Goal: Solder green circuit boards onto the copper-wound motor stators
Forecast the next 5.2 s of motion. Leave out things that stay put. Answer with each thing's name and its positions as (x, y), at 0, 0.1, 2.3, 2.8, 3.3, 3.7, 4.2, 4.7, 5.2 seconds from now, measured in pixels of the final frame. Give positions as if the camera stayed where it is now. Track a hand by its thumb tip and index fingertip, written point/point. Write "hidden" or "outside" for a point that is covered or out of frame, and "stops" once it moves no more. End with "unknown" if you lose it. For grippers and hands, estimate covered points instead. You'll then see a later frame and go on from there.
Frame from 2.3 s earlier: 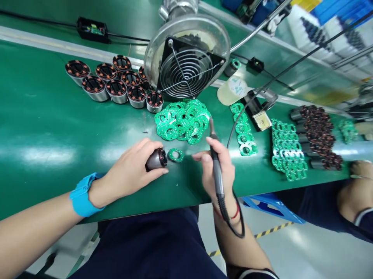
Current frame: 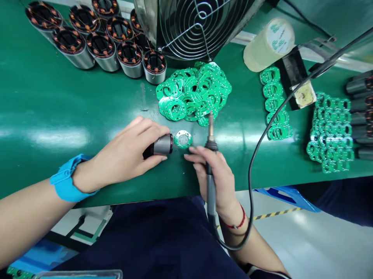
soldering iron: (211, 178) (204, 167) (179, 148) (183, 170) (232, 191) (239, 189) (193, 161) (185, 155) (187, 171)
copper-wound motor stator: (161, 145) (161, 145) hidden (165, 154) (165, 149) (166, 148) (166, 147) (165, 145) (161, 144)
green ring circuit board: (183, 139) (183, 140) (166, 150) (166, 152) (166, 145) (167, 145) (167, 144) (168, 142) (163, 141)
right hand: (195, 163)/(192, 145) (191, 161)/(185, 146) (156, 160)/(158, 132) (167, 162)/(154, 143) (194, 169)/(190, 143) (211, 174)/(193, 156) (173, 154)/(168, 127) (165, 152)/(158, 129) (168, 151)/(154, 139)

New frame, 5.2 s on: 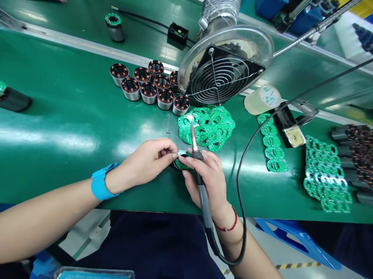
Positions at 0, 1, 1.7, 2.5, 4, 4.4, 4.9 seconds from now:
soldering iron: (202, 186) (239, 199) (214, 173) (203, 174) (203, 173) (242, 175) (220, 163)
green ring circuit board: (183, 159) (182, 158) (185, 158) (186, 159) (184, 158) (183, 156) outside
left hand: (176, 154)/(174, 160) (170, 151)/(169, 156) (177, 160)/(178, 164) (179, 156)/(177, 160) (170, 153)/(174, 154) (177, 167)/(190, 160) (109, 103)/(109, 79)
right hand: (186, 168)/(180, 157) (215, 184)/(208, 169) (196, 166)/(196, 141) (181, 172)/(186, 148) (180, 168)/(187, 146) (226, 158)/(233, 142) (202, 155)/(207, 146)

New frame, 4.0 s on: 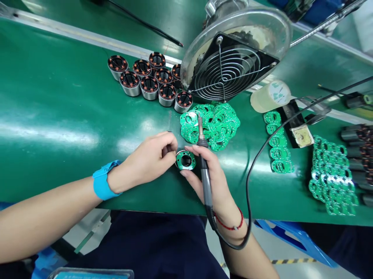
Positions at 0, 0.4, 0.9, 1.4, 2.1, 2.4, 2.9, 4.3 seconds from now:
soldering iron: (205, 174) (247, 179) (224, 165) (200, 144) (238, 196) (249, 201) (247, 201) (219, 186)
green ring circuit board: (186, 160) (184, 157) outside hidden hidden hidden hidden hidden
copper-wound motor stator: (131, 83) (131, 83) (131, 83) (139, 137) (170, 157) (168, 151) (169, 152) (171, 164)
green ring circuit board: hidden hidden hidden (194, 135) (189, 151) (189, 151) (189, 151) (193, 160)
left hand: (171, 153)/(175, 154) (178, 167)/(191, 160) (106, 99)/(106, 73) (139, 150)/(142, 129) (169, 162)/(179, 153) (170, 158)/(176, 147) (171, 158)/(177, 147) (176, 171)/(181, 146)
right hand: (181, 169)/(189, 146) (230, 160)/(239, 143) (204, 156)/(210, 146) (194, 146)/(190, 131) (210, 177)/(210, 167) (219, 182)/(217, 177) (215, 180)/(214, 177) (198, 168)/(207, 154)

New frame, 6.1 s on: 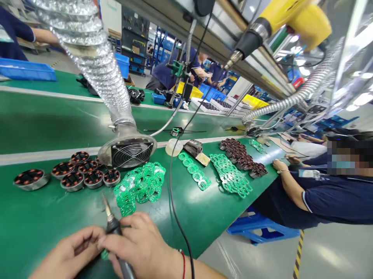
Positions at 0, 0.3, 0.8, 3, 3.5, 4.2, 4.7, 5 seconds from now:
soldering iron: (118, 244) (143, 243) (156, 243) (120, 245) (131, 254) (152, 248) (142, 256) (123, 247)
copper-wound motor stator: (103, 258) (103, 244) (99, 243) (108, 244) (95, 240) (99, 240) (98, 240) (91, 244)
green ring circuit board: (105, 254) (109, 239) (110, 240) hidden (102, 236) (105, 236) (104, 236) (98, 239)
left hand: (109, 232)/(102, 245) (109, 226)/(103, 236) (105, 235)/(100, 242) (111, 234)/(110, 242) (103, 231)/(102, 235) (96, 234)/(96, 244) (94, 236)/(94, 247) (95, 234)/(96, 241)
right hand: (109, 250)/(100, 236) (127, 236)/(118, 221) (146, 245)/(133, 240) (97, 262)/(100, 233) (119, 242)/(108, 231) (138, 249)/(128, 239) (131, 253)/(123, 235) (116, 243)/(97, 226)

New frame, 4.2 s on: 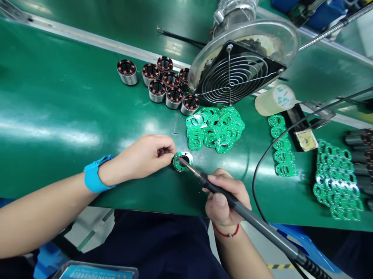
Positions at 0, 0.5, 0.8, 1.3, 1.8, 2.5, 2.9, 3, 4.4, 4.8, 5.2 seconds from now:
soldering iron: (240, 209) (230, 210) (196, 179) (207, 170) (202, 177) (243, 214) (240, 215) (240, 215) (203, 162) (210, 167) (205, 161)
copper-wound motor stator: (182, 163) (182, 162) (181, 162) (186, 158) (183, 163) (183, 163) (183, 163) (182, 163) (8, 90) stops
green ring circuit board: (183, 161) (181, 161) (179, 162) (186, 157) (184, 163) (184, 162) (183, 162) (183, 162) outside stops
copper-wound motor stator: (157, 90) (157, 90) (157, 90) (157, 90) (157, 90) (157, 90) (157, 90) (157, 90) (157, 90) (151, 117) (159, 163)
green ring circuit board: hidden hidden hidden hidden hidden hidden hidden hidden (193, 148) (197, 153) (195, 157)
left hand: (171, 153)/(170, 160) (169, 154)/(168, 161) (169, 152)/(169, 158) (172, 154)/(172, 158) (180, 157)/(176, 160) (172, 155)/(170, 159) (171, 156)/(169, 160) (171, 157)/(169, 160) (119, 110)/(118, 95) (158, 133)/(152, 120) (152, 164)/(162, 155)
right hand: (216, 195)/(205, 178) (208, 192)/(209, 175) (185, 170)/(177, 148) (186, 166)/(195, 144) (181, 174)/(186, 152) (223, 202)/(205, 182) (217, 202)/(201, 182) (218, 202)/(202, 182) (194, 156)/(192, 142) (200, 160)/(200, 145) (190, 160)/(191, 145)

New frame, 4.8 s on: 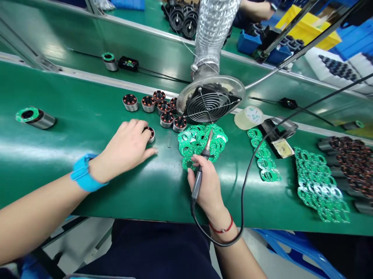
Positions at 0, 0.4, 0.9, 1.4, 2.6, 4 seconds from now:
soldering iron: (199, 174) (195, 170) (211, 197) (227, 205) (220, 207) (185, 185)
copper-wound motor stator: (149, 135) (156, 172) (167, 175) (169, 170) (171, 170) (168, 175)
green ring circuit board: (188, 163) (187, 167) (185, 167) (185, 167) (185, 167) (171, 173)
left hand: (155, 147)/(151, 137) (150, 174)/(159, 166) (165, 179)/(170, 174) (168, 175)/(175, 168) (168, 173)/(176, 168) (169, 167)/(164, 169)
right hand: (191, 169)/(189, 156) (183, 170)/(183, 156) (197, 181)/(195, 166) (207, 193)/(206, 189) (204, 190)/(205, 176) (171, 182)/(169, 161)

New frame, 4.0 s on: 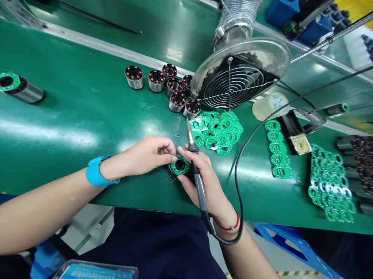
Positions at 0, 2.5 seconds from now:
soldering iron: (198, 180) (219, 195)
copper-wound motor stator: (178, 167) (188, 161)
green ring circuit board: (180, 164) (187, 159)
left hand: (178, 157)/(172, 159) (172, 152)/(167, 158)
right hand: (180, 174)/(181, 151) (195, 177)/(194, 160)

